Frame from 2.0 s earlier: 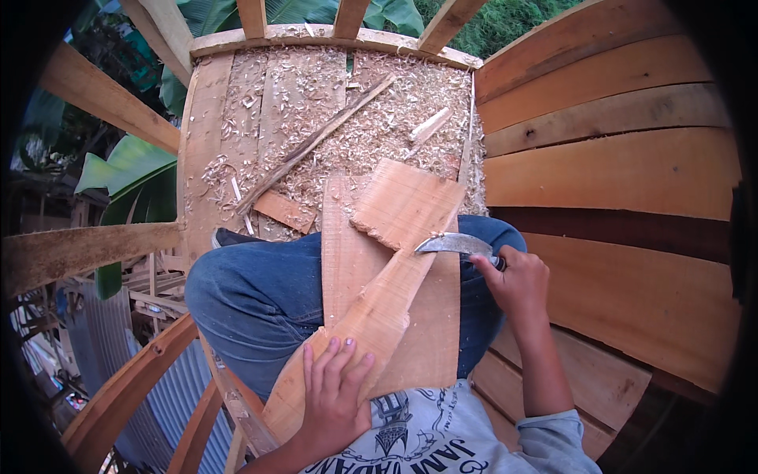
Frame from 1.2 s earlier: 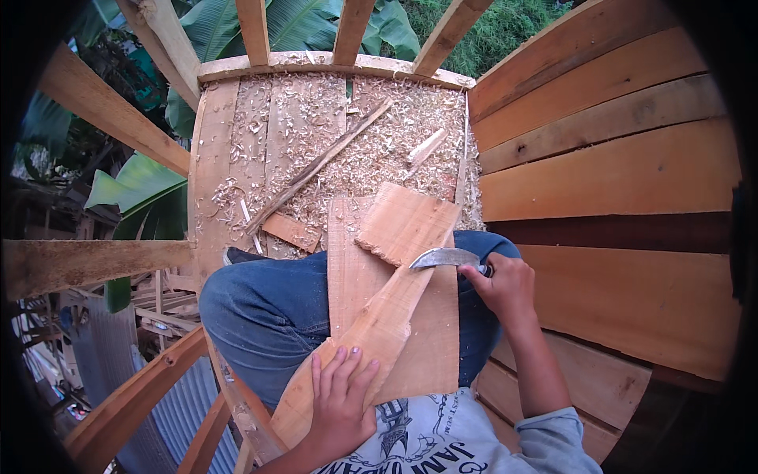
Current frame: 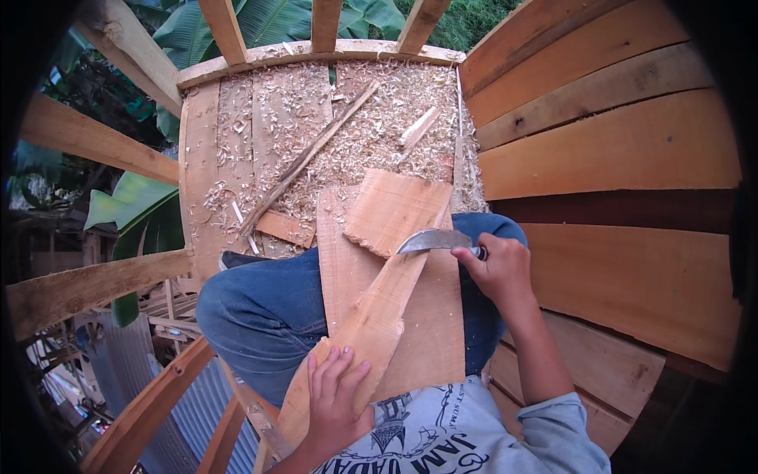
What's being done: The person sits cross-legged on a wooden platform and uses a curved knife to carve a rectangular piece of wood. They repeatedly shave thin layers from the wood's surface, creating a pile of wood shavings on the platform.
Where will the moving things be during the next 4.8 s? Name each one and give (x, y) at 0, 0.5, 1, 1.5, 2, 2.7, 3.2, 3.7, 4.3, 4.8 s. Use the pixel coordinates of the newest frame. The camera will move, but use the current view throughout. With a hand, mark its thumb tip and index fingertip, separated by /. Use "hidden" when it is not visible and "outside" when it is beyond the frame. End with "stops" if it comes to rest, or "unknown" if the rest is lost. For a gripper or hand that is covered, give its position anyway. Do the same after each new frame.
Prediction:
curved knife: (445, 241) (447, 224) (437, 249) (481, 216) (393, 323) (432, 253) (404, 288) (413, 257) (405, 290) (465, 207)
notched, paddle-shaped wood piece: (384, 301) (385, 301) (386, 298) (388, 296) (370, 298) (367, 300) (369, 308) (369, 300) (375, 309) (385, 299)
right hand: (447, 255)/(478, 262) (457, 249)/(477, 260) (455, 272)/(476, 275) (489, 234)/(495, 253) (408, 330)/(436, 324) (437, 277)/(463, 284) (417, 304)/(449, 301) (432, 256)/(455, 267) (438, 286)/(466, 290) (464, 246)/(485, 261)

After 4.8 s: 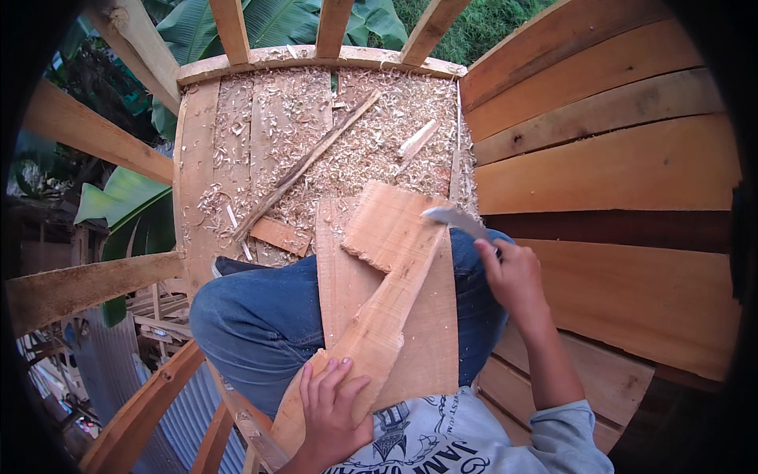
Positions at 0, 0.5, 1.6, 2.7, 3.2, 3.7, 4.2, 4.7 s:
curved knife: (464, 223) (434, 262) (455, 211) (370, 319) (432, 216) (386, 270) (387, 287) (391, 284)
notched, paddle-shaped wood piece: (383, 310) (391, 311) (300, 296) (364, 301) (366, 311) (364, 307) (366, 311) (370, 312)
left hand: (367, 412)/(366, 379) (369, 413)/(369, 378) (288, 410)/(274, 364) (347, 406)/(327, 373) (346, 413)/(329, 381) (345, 408)/(328, 376) (348, 411)/(331, 379) (352, 414)/(331, 385)
right hand: (463, 261)/(481, 275) (447, 287)/(470, 294) (452, 246)/(455, 257) (391, 334)/(405, 324) (440, 242)/(442, 255) (413, 271)/(433, 273) (413, 290)/(433, 290) (415, 288)/(435, 280)

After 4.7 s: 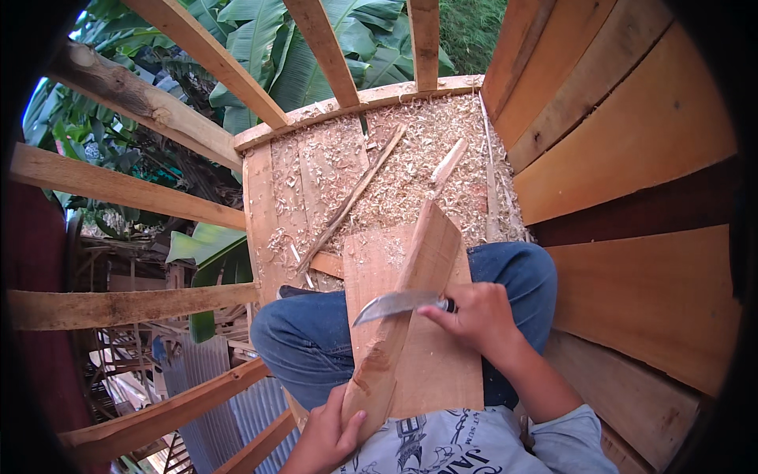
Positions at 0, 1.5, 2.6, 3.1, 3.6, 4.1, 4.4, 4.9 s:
curved knife: (406, 302) (449, 239) (430, 279) (446, 286) (502, 212) (495, 218) (478, 270) (496, 239)
notched, paddle-shaped wood piece: (392, 328) (405, 314) (411, 319) (421, 323) (430, 320) stops
left hand: (364, 415)/(352, 388) (367, 411)/(361, 382) (371, 413)/(365, 383) (378, 416)/(372, 387) (382, 422)/(378, 393) stops
right hand: (423, 306)/(456, 298) (452, 264)/(469, 269) (458, 255)/(474, 264) (455, 302)/(472, 300) (509, 237)/(519, 257) (508, 237)/(517, 251) (485, 283)/(500, 294) (498, 260)/(513, 275)

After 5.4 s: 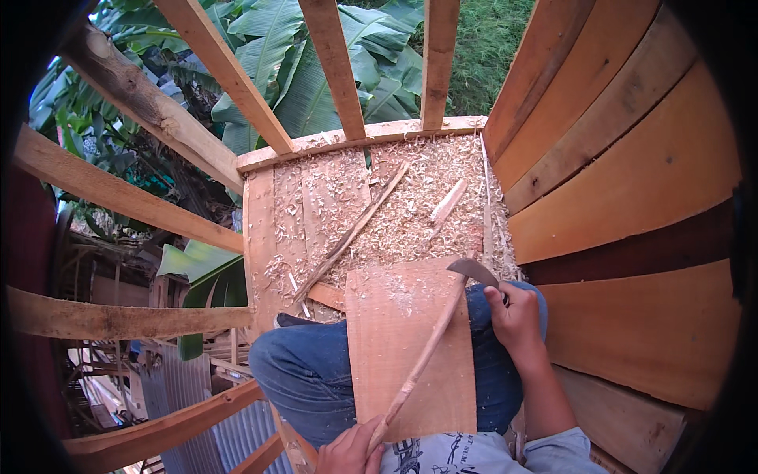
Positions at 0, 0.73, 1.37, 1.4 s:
curved knife: (480, 274) (455, 317) stops
right hand: (477, 295)/(496, 305) (464, 326)/(493, 327) (471, 316)/(500, 320) (469, 312)/(498, 316)

